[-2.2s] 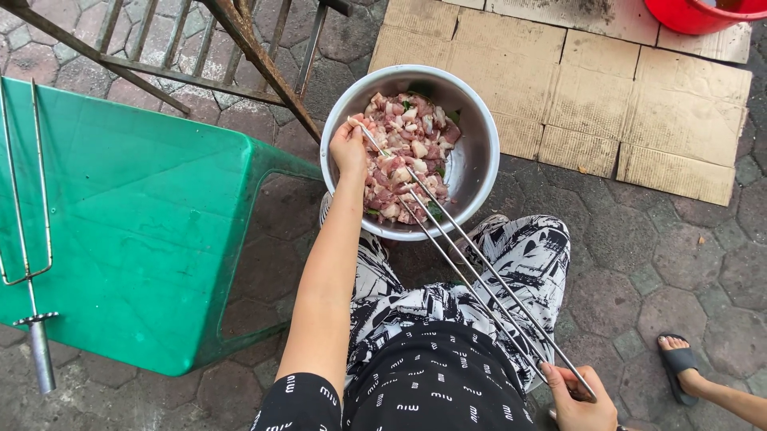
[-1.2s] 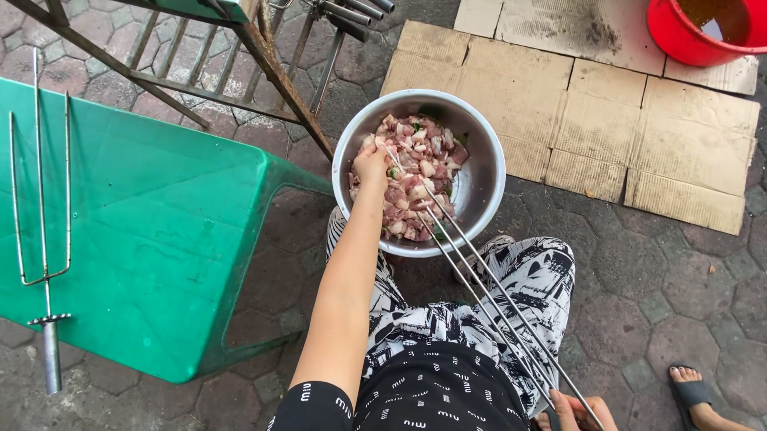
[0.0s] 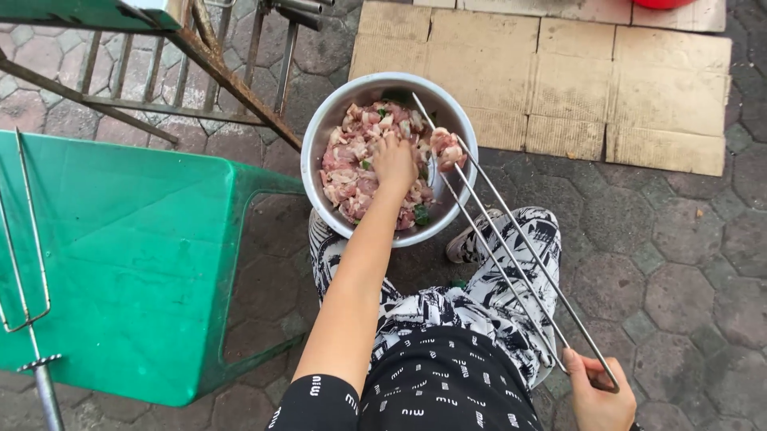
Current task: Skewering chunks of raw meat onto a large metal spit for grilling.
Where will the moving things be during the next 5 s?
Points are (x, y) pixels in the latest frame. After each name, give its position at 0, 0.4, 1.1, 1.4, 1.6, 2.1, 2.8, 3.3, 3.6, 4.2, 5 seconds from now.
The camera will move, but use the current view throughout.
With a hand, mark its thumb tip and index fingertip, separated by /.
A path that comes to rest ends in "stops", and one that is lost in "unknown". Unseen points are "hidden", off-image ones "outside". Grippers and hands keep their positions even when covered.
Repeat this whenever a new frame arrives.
three-pronged metal spit: (506, 248) (491, 268) (475, 276) (471, 275) (478, 275) (474, 262) (467, 260) (472, 272) (475, 245) (474, 267) (474, 251)
skewered bunch of raw meat chunks: (447, 148) (420, 176) (396, 183) (388, 184) (395, 184) (393, 173) (380, 172) (385, 180) (400, 160) (391, 175) (401, 162)
left hand: (412, 151)/(407, 143) (361, 141)/(360, 140) (352, 136)/(354, 129) (339, 140)/(343, 133) (340, 143)/(344, 139) (357, 133)/(365, 126) (356, 148)/(366, 145) (345, 142)/(351, 137) (361, 146)/(360, 132) (337, 142)/(332, 133) (353, 154)/(352, 145)
right hand: (570, 354)/(575, 362) (567, 367)/(575, 382) (556, 366)/(563, 379) (555, 365)/(562, 378) (559, 365)/(568, 379) (554, 350)/(559, 362) (549, 349)/(555, 360) (554, 350)/(564, 362) (553, 345)/(560, 354) (558, 358)/(567, 370) (549, 348)/(555, 358)

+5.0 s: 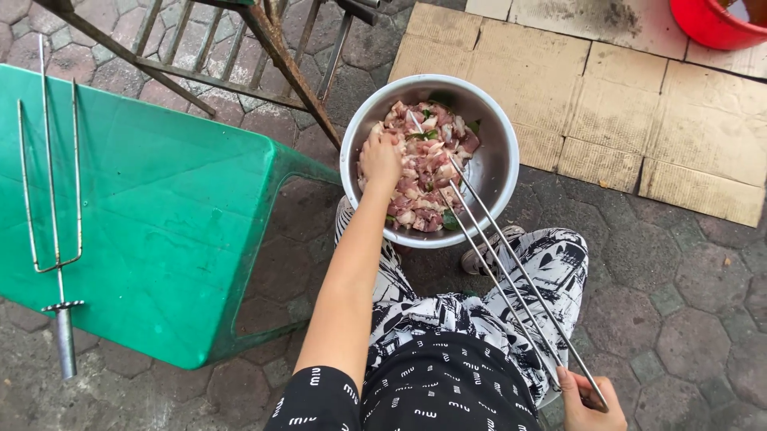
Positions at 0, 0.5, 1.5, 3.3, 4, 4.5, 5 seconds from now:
three-pronged metal spit: (500, 262) (505, 274) (497, 278) (499, 281) (500, 268) (501, 280) (496, 277)
skewered bunch of raw meat chunks: (440, 163) (441, 169) (427, 175) (429, 180) (428, 170) (432, 182) (425, 182)
left hand: (394, 147)/(394, 139) (385, 126)/(383, 122) (399, 136)/(405, 134) (394, 135)/(400, 131) (403, 147)/(411, 153) (395, 133)/(401, 127) (378, 124)/(391, 130)
right hand: (565, 370)/(570, 381) (573, 383)/(578, 396) (570, 381)/(576, 394) (576, 384)/(586, 398) (570, 374)/(578, 384) (575, 384)/(586, 399) (575, 381)/(585, 393)

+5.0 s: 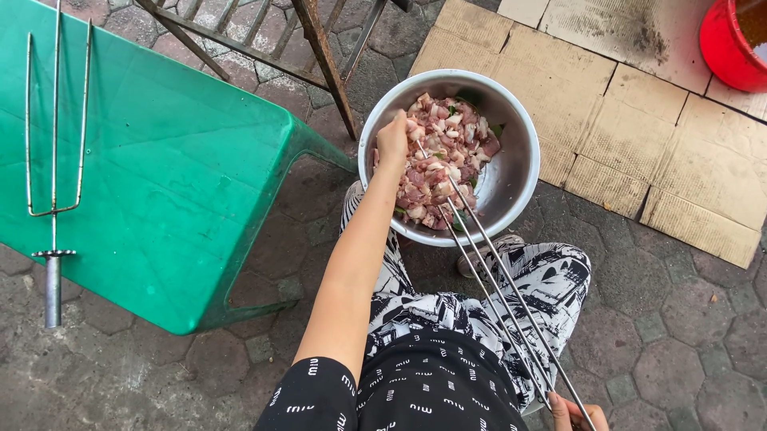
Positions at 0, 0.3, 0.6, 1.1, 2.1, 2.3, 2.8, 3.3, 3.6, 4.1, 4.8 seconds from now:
three-pronged metal spit: (494, 283) (500, 275) (521, 270) (503, 285) (508, 275) (503, 281) (498, 287) (495, 269) (496, 282) stops
skewered bunch of raw meat chunks: (437, 178) (449, 171) (472, 161) (451, 182) (459, 168) (451, 175) (440, 176) (443, 163) (438, 175) (440, 177) (449, 171)
left hand: (402, 113)/(414, 121) (431, 133)/(441, 137) (403, 133)/(392, 130) (404, 133)/(408, 124) (426, 164)/(419, 162) (412, 126)/(413, 126) (414, 118)/(422, 112) (411, 135)/(427, 150) (419, 125)/(427, 118) (409, 115)/(416, 107) (410, 122)/(417, 118)
right hand: (558, 394)/(565, 406) (556, 387)/(562, 400) (563, 382)/(570, 397) (561, 386)/(569, 400) (557, 389)/(562, 400) (557, 394)/(563, 406) (554, 393)/(561, 407) (552, 379)/(556, 392) (553, 393)/(560, 406) (555, 395)/(561, 407) (549, 391)/(555, 402)

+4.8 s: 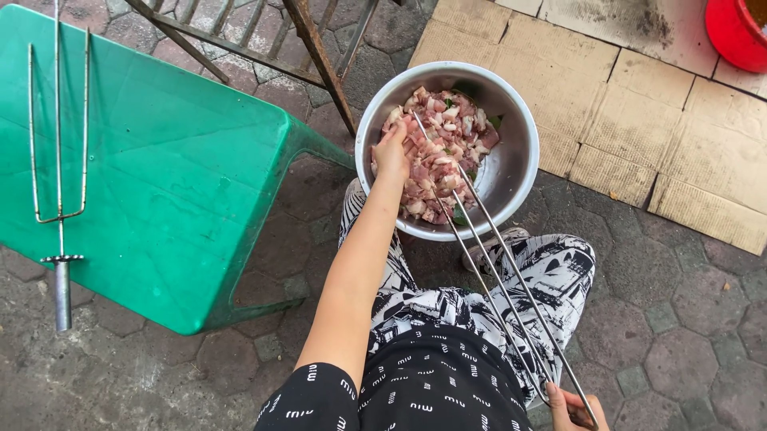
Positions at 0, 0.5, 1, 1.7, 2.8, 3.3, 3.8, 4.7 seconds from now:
three-pronged metal spit: (500, 275) (496, 282) (504, 270) (500, 277) (500, 277) (497, 271) (495, 266) (478, 169)
skewered bunch of raw meat chunks: (443, 169) (436, 176) (447, 164) (440, 171) (438, 168) (439, 169) (439, 169) (498, 223)
left hand: (402, 122)/(408, 118) (403, 121)/(408, 113) (416, 139)/(411, 127) (406, 120)/(407, 108) (413, 123)/(419, 114) (407, 130)/(416, 125) (418, 117)/(423, 118) (481, 190)/(497, 198)

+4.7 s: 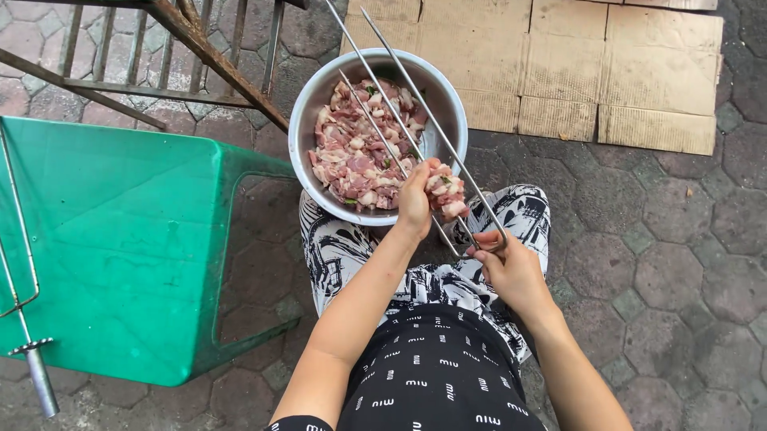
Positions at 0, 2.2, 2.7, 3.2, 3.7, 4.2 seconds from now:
three-pronged metal spit: (411, 144) hidden hidden (458, 227) (461, 246) (455, 236)
skewered bunch of raw meat chunks: (445, 190) hidden hidden (514, 301) (524, 319) (518, 316)
left hand: (422, 163)/(439, 166) (348, 125)/(350, 117) (346, 117)/(345, 107) (363, 128)/(352, 110) (338, 116)/(345, 111) (351, 117)/(362, 104)

